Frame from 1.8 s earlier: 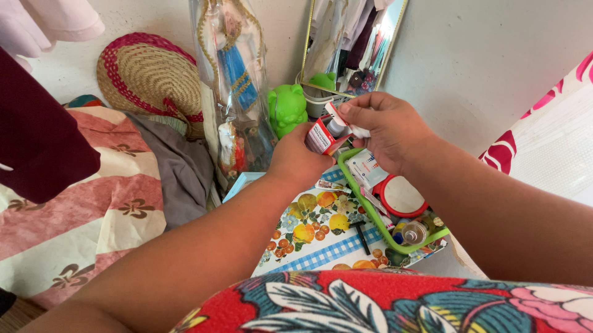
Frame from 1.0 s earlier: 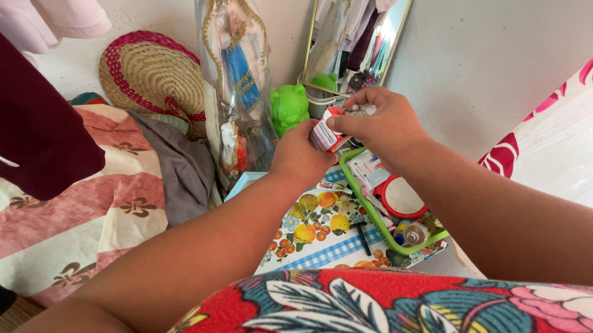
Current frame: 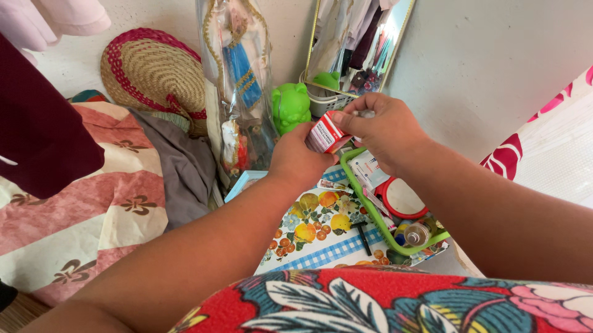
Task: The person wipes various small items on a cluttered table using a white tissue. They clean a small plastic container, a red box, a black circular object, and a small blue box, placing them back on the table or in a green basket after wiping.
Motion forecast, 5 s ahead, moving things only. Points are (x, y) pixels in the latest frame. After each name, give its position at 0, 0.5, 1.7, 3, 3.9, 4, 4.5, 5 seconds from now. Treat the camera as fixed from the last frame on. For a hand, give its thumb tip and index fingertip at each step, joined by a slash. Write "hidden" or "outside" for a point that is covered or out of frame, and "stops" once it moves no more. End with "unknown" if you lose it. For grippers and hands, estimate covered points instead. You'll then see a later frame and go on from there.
small red and white box: (328, 133) (328, 136) (380, 139) (476, 171) (480, 166) (485, 164) (519, 165) (532, 161)
crumpled white tissue: (364, 115) (361, 117) (414, 148) outside outside outside outside outside
white curtain with pink flowers: (553, 143) (553, 143) (553, 143) outside outside outside outside outside
left hand: (336, 160)/(321, 131) (337, 162)/(322, 132) (389, 167)/(375, 146) (492, 191)/(472, 176) (496, 186)/(479, 172) (500, 185)/(483, 171) (538, 186)/(518, 174) (548, 186)/(521, 162)
right hand: (334, 114)/(341, 114) (332, 129)/(345, 121) (413, 140)/(413, 133) outside outside outside outside outside

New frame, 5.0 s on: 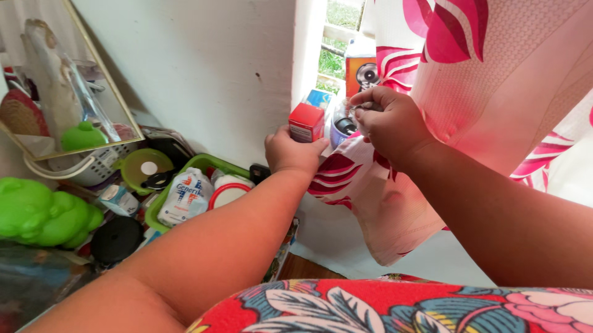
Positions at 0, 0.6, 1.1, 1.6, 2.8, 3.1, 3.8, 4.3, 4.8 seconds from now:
crumpled white tissue: (359, 109) (354, 114) (355, 115) (341, 116) (366, 131) (373, 134) (190, 224) (133, 264) (227, 215)
white curtain with pink flowers: (468, 116) (473, 110) (473, 107) (459, 109) (402, 147) (425, 154) (270, 202) stops
left hand: (327, 140)/(298, 130) (325, 137)/(291, 124) (325, 144)/(298, 131) (299, 147)/(293, 140) (255, 195)/(260, 193) (270, 202)/(275, 195) (184, 232)/(177, 205) (128, 261)/(128, 254) (164, 258)/(162, 246)
right hand: (355, 112)/(351, 106) (350, 117)/(345, 111) (349, 119)/(344, 113) (335, 118)/(329, 109) (352, 146)/(378, 126) (364, 132)/(391, 111) (188, 213)/(177, 215) (128, 258)/(125, 258) (226, 214)/(229, 208)

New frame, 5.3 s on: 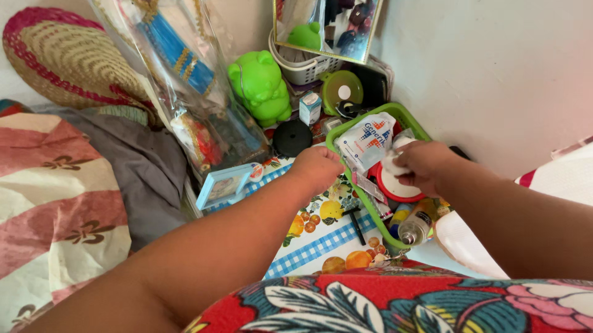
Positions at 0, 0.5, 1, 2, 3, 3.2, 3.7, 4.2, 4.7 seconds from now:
crumpled white tissue: (396, 162) (355, 200) (370, 154) (358, 156) (297, 111) (277, 104) (280, 109) (306, 112) (318, 119)
left hand: (344, 168)/(339, 166) (336, 171)/(331, 169) (322, 173)/(319, 172) (304, 171)/(301, 171) (261, 133)/(259, 139) (251, 108)/(252, 111) (249, 88)/(250, 89) (283, 112)/(282, 114) (291, 132)/(283, 138)
right hand: (396, 159)/(392, 153) (355, 203)/(348, 194) (376, 148)/(370, 141) (362, 156)/(352, 145) (298, 112)/(297, 100) (278, 104)/(277, 91) (278, 107)/(279, 96) (305, 111)/(306, 102) (316, 115)/(317, 109)

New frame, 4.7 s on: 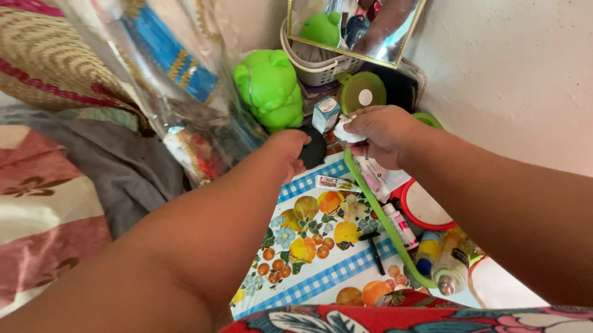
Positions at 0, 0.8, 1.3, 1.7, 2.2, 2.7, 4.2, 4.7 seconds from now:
crumpled white tissue: (348, 130) (339, 128) (342, 129) (344, 116) (310, 90) (242, 67) (226, 19) outside
black round disc with center hole: (310, 147) (306, 148) (304, 147) (305, 145) (298, 136) (188, 178) (123, 256) (11, 238)
left hand: (309, 138)/(298, 142) (299, 142)/(291, 153) (293, 149)/(289, 162) (303, 140)/(303, 147) (310, 132)/(300, 107) (267, 125)/(257, 99) (251, 150)/(243, 104) (218, 113)/(208, 83)
right hand: (347, 126)/(347, 118) (339, 123)/(338, 118) (342, 124)/(338, 120) (344, 112)/(338, 106) (312, 96)/(315, 80) (242, 70)/(241, 56) (231, 35)/(204, 25) outside

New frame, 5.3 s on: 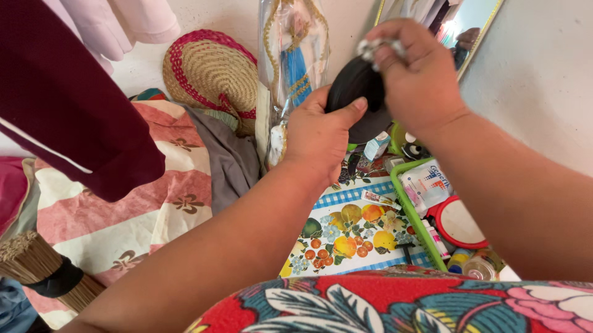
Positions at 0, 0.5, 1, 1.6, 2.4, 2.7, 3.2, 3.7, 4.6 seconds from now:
crumpled white tissue: (378, 49) (349, 77) (398, 45) (385, 51) (342, 93) (391, 38) (360, 56) (349, 64) (333, 91)
black round disc with center hole: (359, 100) (356, 115) (362, 92) (365, 95) (336, 71) (357, 77) (348, 73) (345, 77) (334, 66)
left hand: (364, 99)/(359, 88) (365, 110)/(360, 97) (340, 85)/(347, 83) (338, 77)/(352, 81) (309, 59)/(328, 60) (323, 67)/(341, 67) (327, 63)/(343, 63) (327, 65)/(342, 69) (294, 66)/(323, 58)
right hand: (376, 55)/(368, 43) (353, 76)/(341, 69) (394, 43)/(392, 33) (380, 52)/(384, 43) (352, 99)/(349, 90) (390, 42)/(394, 28) (361, 60)/(362, 51) (350, 71)/(345, 64) (348, 102)/(339, 96)

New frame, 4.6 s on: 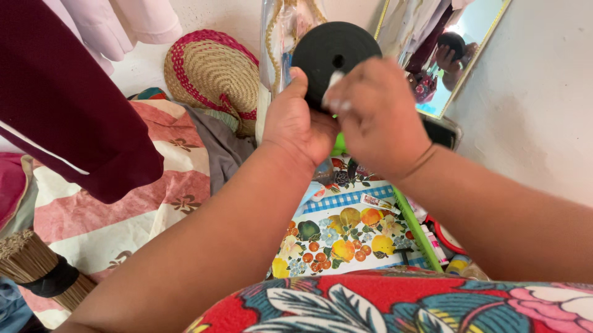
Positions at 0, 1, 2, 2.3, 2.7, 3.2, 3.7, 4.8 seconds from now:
crumpled white tissue: (335, 91) (356, 99) (335, 126) (362, 118) (372, 179) (390, 178) (380, 184) (366, 170)
black round disc with center hole: (336, 67) (316, 99) (320, 113) (351, 155) (330, 206) (321, 224) (288, 238) (296, 229)
left hand: (296, 66)/(325, 58) (270, 54)/(328, 67) (290, 64)/(335, 85) (324, 102)/(362, 135) (330, 171)/(343, 202) (314, 207)/(310, 220) (277, 235)/(276, 242) (341, 164)/(333, 167)
right hand: (350, 102)/(341, 96) (346, 105)/(344, 96) (331, 128)/(332, 120) (354, 123)/(356, 120) (369, 166)/(368, 165) (386, 167)/(384, 167) (375, 173)/(374, 173) (363, 168)/(360, 161)

